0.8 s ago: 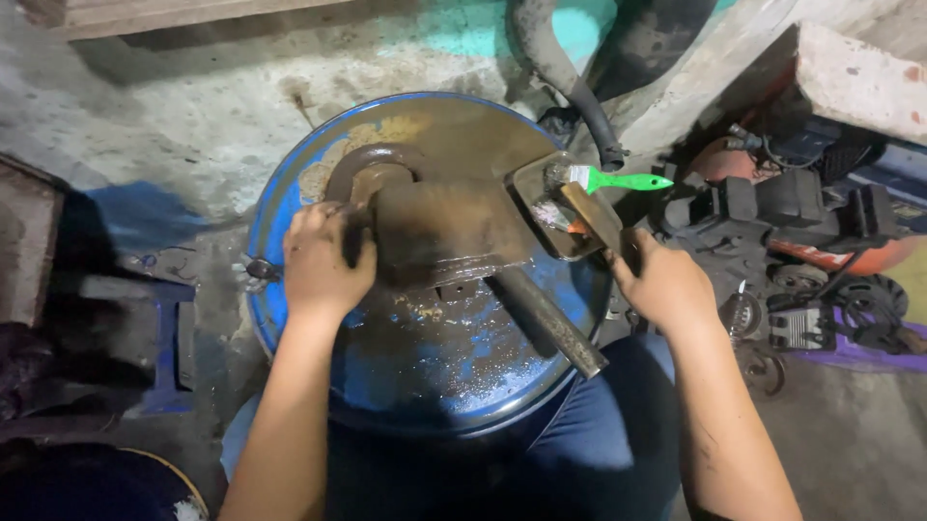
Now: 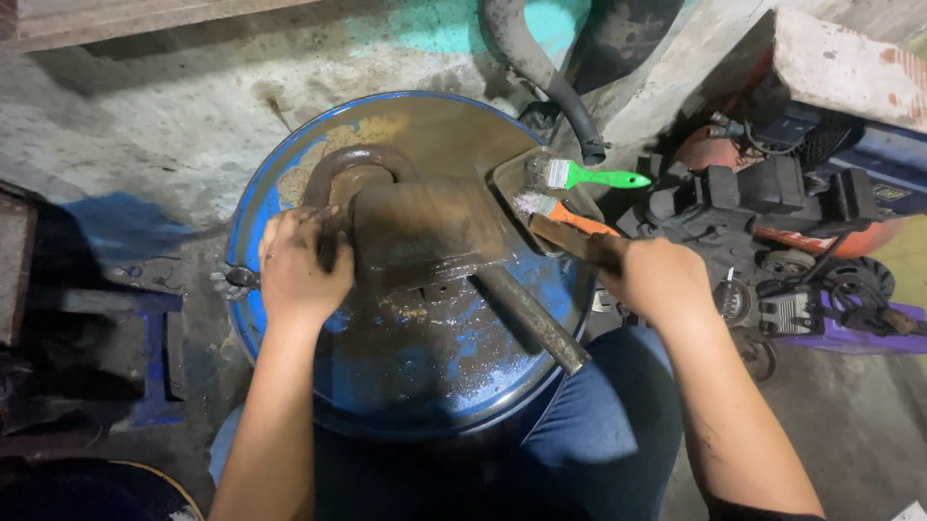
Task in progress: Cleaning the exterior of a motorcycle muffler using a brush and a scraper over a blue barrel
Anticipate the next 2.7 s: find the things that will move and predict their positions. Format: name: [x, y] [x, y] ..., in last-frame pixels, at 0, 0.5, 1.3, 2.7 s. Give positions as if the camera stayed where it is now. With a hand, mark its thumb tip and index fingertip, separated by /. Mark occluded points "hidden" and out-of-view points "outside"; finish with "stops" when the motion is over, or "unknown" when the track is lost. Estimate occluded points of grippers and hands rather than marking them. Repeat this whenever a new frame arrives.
wooden-handled wire brush: [574, 242] [553, 225] [549, 216] [562, 236]
right hand: [604, 276]/[607, 248] [583, 269]/[586, 238] [576, 268]/[577, 221] [589, 263]/[592, 254]

